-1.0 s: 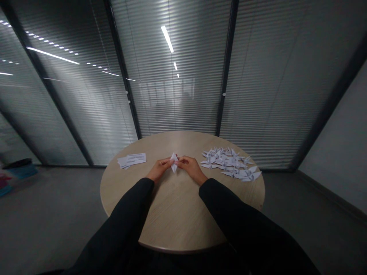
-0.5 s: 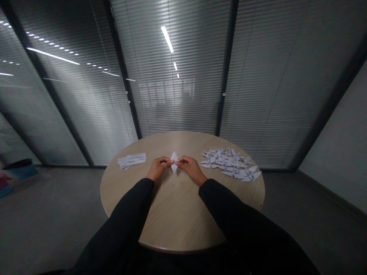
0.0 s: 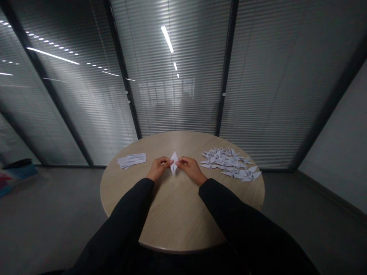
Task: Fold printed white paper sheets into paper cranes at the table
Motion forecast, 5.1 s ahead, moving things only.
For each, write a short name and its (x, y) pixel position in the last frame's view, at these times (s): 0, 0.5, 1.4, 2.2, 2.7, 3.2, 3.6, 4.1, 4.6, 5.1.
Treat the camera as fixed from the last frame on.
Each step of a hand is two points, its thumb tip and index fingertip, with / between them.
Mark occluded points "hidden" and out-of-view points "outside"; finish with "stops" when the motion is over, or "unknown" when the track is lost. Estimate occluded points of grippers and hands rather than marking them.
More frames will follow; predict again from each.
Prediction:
left hand: (174, 161)/(172, 165) (174, 161)/(171, 165) (174, 162)/(172, 156) (172, 158)/(173, 156) (175, 163)/(173, 157) (173, 161)/(171, 156) (173, 161)/(170, 154) (175, 163)/(171, 154) (175, 163)/(172, 156) (175, 164)/(172, 159)
right hand: (176, 163)/(176, 165) (177, 162)/(178, 166) (178, 163)/(173, 162) (175, 167)/(173, 158) (173, 167)/(173, 167) (176, 165)/(172, 165) (178, 160)/(176, 158) (175, 164)/(177, 166) stops

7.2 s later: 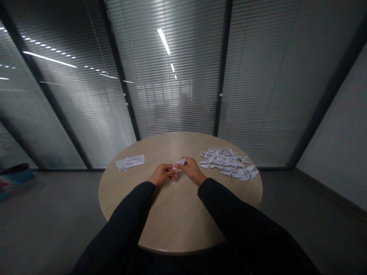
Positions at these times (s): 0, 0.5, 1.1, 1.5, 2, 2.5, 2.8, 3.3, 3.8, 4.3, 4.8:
left hand: (180, 172)/(178, 174) (180, 171)/(177, 176) (179, 169)/(176, 173) (178, 168)/(175, 172) (177, 167)/(175, 172) (176, 165)/(174, 170) (176, 165)/(174, 170) (176, 165)/(174, 170) (176, 165)/(172, 171) (175, 164)/(173, 169) (176, 164)/(175, 164)
right hand: (174, 165)/(177, 166) (174, 164)/(175, 165) (175, 162)/(175, 163) (175, 162)/(175, 163) (175, 162)/(175, 163) (175, 162)/(177, 166) (176, 161)/(179, 166) (177, 160)/(180, 166) (176, 160)/(179, 164) (177, 160)/(178, 159) (176, 162)/(177, 159)

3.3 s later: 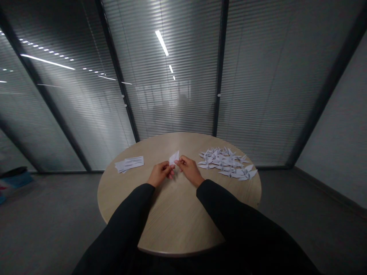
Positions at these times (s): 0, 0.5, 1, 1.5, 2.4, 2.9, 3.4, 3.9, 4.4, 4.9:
right hand: (175, 161)/(179, 167) (175, 161)/(177, 165) (176, 161)/(177, 159) (175, 163)/(176, 160) (175, 164)/(174, 161) (172, 170)/(173, 163) stops

